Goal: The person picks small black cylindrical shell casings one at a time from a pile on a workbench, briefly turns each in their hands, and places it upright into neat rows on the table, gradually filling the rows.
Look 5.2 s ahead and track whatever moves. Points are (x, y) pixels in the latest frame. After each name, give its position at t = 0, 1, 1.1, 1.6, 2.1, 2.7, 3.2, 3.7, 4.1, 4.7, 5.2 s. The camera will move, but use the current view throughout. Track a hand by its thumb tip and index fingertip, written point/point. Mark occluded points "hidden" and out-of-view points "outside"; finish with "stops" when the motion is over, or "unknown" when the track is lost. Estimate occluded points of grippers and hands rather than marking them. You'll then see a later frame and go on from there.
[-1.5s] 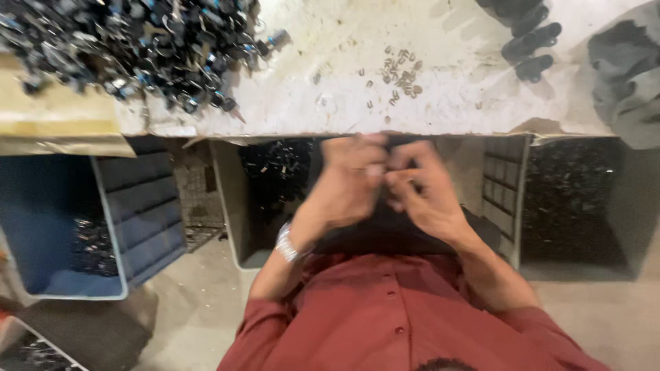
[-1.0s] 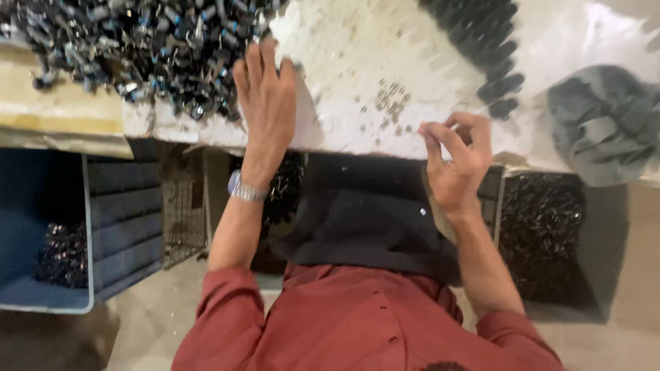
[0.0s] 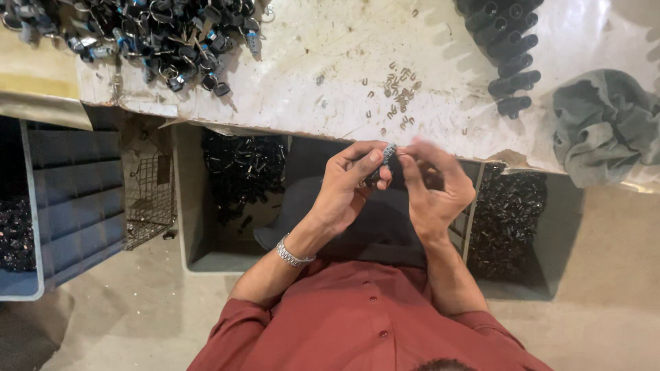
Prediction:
lock cylinder with keys: (385, 160) (498, 172) (500, 169) (472, 148) (403, 171) (405, 181) (394, 183) (266, 190) hidden hidden hidden
black cylindrical shell casing: hidden outside outside (409, 44) (381, 156) (384, 173) (382, 180) (249, 181) hidden hidden hidden
lock cylinder with keys: hidden hidden hidden hidden hidden hidden hidden hidden (254, 32) (329, 138) (387, 179)
left hand: (375, 155)/(385, 150) outside outside (409, 145)/(435, 128) (404, 165)/(403, 160) (400, 184)/(408, 158) (368, 191)/(398, 160) (256, 182)/(282, 158) (269, 47)/(262, 36) (335, 152)/(327, 130) (380, 182)/(390, 180)
right hand: (406, 157)/(412, 148) (504, 156)/(486, 142) (497, 172)/(492, 135) (464, 162)/(461, 122) (414, 176)/(399, 162) (424, 183)/(403, 178) (395, 191)/(401, 189) (393, 166)/(408, 145) (434, 160)/(444, 156) (409, 148)/(412, 143) (395, 175)/(406, 170)

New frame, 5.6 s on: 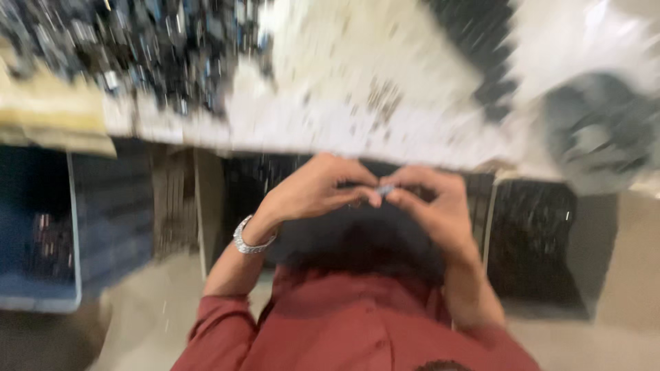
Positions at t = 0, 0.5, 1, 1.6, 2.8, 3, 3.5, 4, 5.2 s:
lock cylinder with keys: (383, 191) (456, 170) (392, 182) hidden hidden hidden hidden hidden hidden
black cylindrical shell casing: hidden outside (377, 171) hidden hidden hidden hidden hidden hidden
lock cylinder with keys: hidden hidden hidden hidden (380, 161) (385, 166) (460, 172) (420, 165) hidden
black cylindrical shell casing: hidden hidden hidden hidden hidden hidden outside (401, 156) hidden
left hand: (365, 198)/(372, 192) outside (375, 177)/(396, 139) (271, 134)/(263, 121) (365, 168)/(371, 162) (363, 175)/(375, 168) outside (381, 164)/(410, 133) (292, 120)/(292, 91)
right hand: (393, 193)/(393, 181) (459, 176)/(458, 158) (404, 190)/(404, 183) (382, 171)/(390, 140) (391, 164)/(398, 161) (395, 171)/(410, 148) (476, 157)/(470, 145) (435, 172)/(432, 165) (415, 146)/(421, 140)

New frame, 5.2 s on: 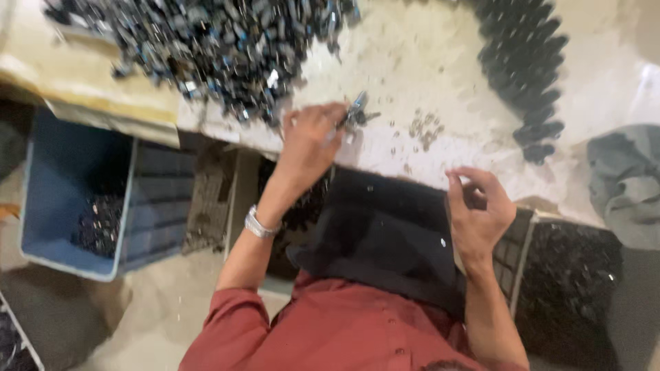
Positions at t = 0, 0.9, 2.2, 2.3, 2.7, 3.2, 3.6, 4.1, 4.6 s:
lock cylinder with keys: (352, 109) (406, 167) (475, 198) (482, 200) (490, 206) hidden hidden hidden hidden
lock cylinder with keys: hidden (339, 120) (339, 120) (339, 120) (339, 120) (339, 120) (339, 120) (339, 126) (403, 163)
left hand: (338, 141)/(342, 116) (382, 186)/(389, 171) (455, 221)/(471, 201) (449, 205)/(466, 170) (483, 63)/(490, 47) (411, 221)/(441, 191) (294, 182)/(304, 164) (332, 137)/(328, 124) (393, 168)/(404, 153)
right hand: (452, 178)/(459, 173) (417, 170)/(421, 168) (480, 197)/(473, 188) (501, 204)/(498, 195) (499, 219)/(502, 194) (424, 225)/(418, 218) (400, 202)/(409, 177) (437, 168)/(432, 160) (445, 162)/(448, 148)

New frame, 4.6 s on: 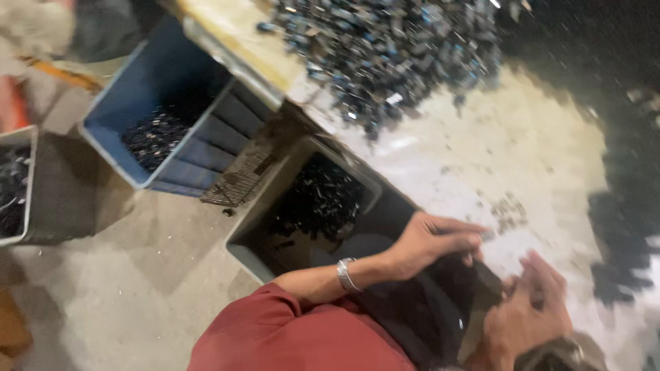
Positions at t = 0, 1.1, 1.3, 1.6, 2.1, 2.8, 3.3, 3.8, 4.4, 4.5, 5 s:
lock cylinder with keys: (481, 240) (473, 244) (480, 258) (519, 289) outside hidden hidden hidden hidden hidden hidden
left hand: (473, 241)/(487, 232) (440, 259)/(449, 258) (445, 282)/(455, 279) (475, 263)/(485, 247) (618, 166)/(625, 150) (448, 250)/(461, 233) (418, 250)/(433, 220) (318, 211)/(327, 200) (455, 117)/(457, 100) (472, 95)/(467, 78) (446, 200)/(455, 193)
right hand: (526, 262)/(536, 251) (489, 248)/(497, 250) (495, 249)/(499, 237) (508, 279)/(505, 263) outside/(654, 363) unknown

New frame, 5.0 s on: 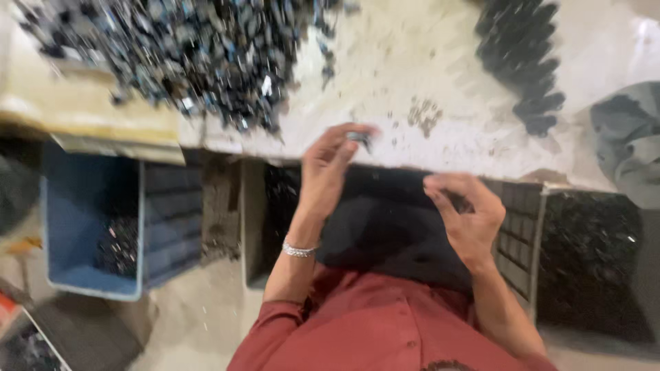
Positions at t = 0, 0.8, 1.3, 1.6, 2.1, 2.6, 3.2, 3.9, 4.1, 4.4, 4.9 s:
lock cylinder with keys: (359, 137) (439, 202) (515, 198) (447, 200) (381, 221) hidden hidden hidden hidden hidden hidden
black cylindrical shell casing: hidden hidden (456, 54) (433, 189) hidden hidden hidden hidden hidden hidden hidden
lock cylinder with keys: hidden hidden hidden hidden hidden hidden (418, 199) (430, 211) (464, 211) (498, 204) hidden
black cylindrical shell casing: hidden hidden hidden hidden hidden hidden hidden hidden (488, 55) (469, 77) (414, 204)
left hand: (358, 143)/(364, 130) (424, 173)/(432, 173) (472, 65)/(465, 46) (424, 196)/(441, 173) (366, 197)/(370, 189) (334, 46)/(317, 47) (407, 200)/(419, 198) (418, 202)/(421, 201) (446, 104)/(439, 106) (468, 80)/(474, 67) (405, 207)/(424, 186)
right hand: (429, 188)/(434, 181) (451, 203)/(452, 193) (518, 212)/(516, 194) (460, 208)/(458, 202) (398, 210)/(402, 192) (448, 155)/(454, 153) (436, 199)/(444, 194) (443, 212)/(444, 198) (478, 216)/(478, 206) (502, 211)/(498, 196) (420, 217)/(425, 217)

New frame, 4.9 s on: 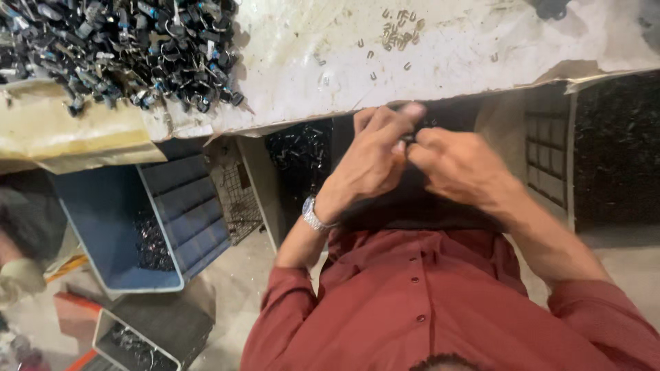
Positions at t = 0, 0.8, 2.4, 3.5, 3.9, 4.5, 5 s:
lock cylinder with keys: hidden hidden hidden hidden (334, 100) (378, 117) (387, 117)
right hand: (420, 151)/(425, 149) (392, 176)/(382, 155) (430, 121)/(423, 98) (435, 125)/(435, 122) (413, 99)/(414, 95) (389, 114)/(392, 111) (398, 117)/(402, 115)

